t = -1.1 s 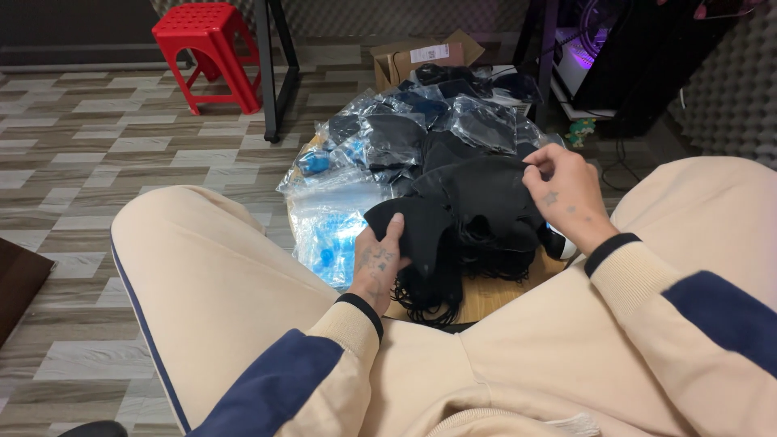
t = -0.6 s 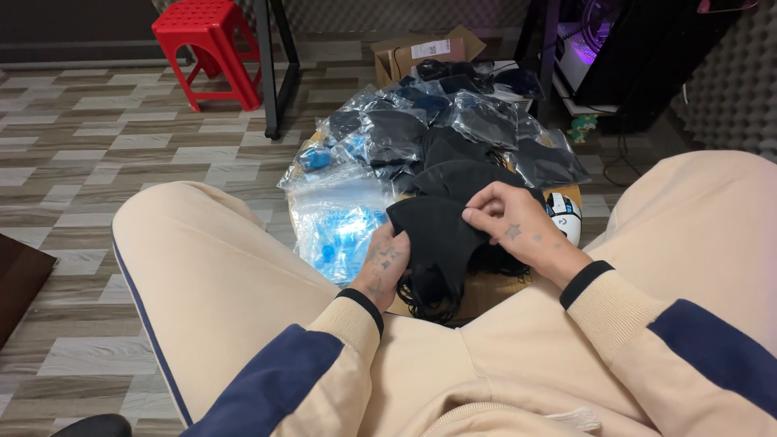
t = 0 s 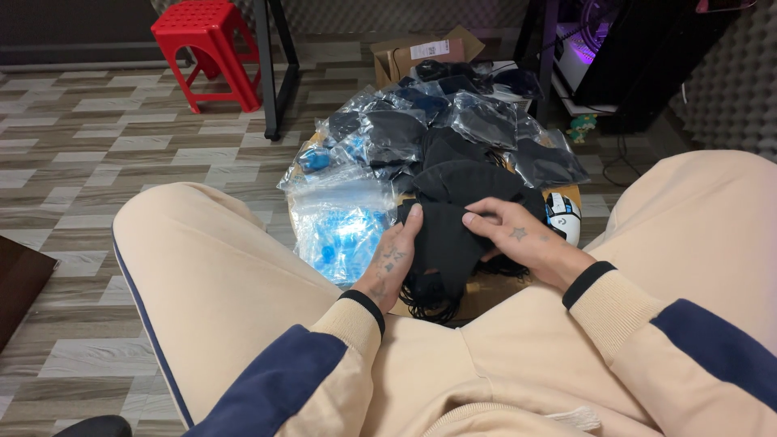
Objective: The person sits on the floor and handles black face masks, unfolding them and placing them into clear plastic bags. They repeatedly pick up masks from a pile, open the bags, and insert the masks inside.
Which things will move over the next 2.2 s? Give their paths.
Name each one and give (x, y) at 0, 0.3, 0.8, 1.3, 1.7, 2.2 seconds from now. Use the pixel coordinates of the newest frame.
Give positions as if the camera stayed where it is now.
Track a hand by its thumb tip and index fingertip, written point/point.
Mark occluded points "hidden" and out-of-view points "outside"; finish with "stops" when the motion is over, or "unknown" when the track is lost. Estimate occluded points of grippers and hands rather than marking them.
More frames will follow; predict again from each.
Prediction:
single black face mask: (447, 239) (449, 235) (452, 242) (432, 236) stops
left hand: (424, 200)/(426, 220) (409, 191)/(427, 185) (436, 199)/(446, 213) (420, 219)/(408, 231) (415, 224)/(401, 236) (415, 225)/(401, 236)
right hand: (464, 218)/(464, 213) (474, 218)/(462, 221) (466, 219)/(458, 227) (478, 212)/(477, 204) (483, 199)/(492, 171) (493, 195)/(508, 165)

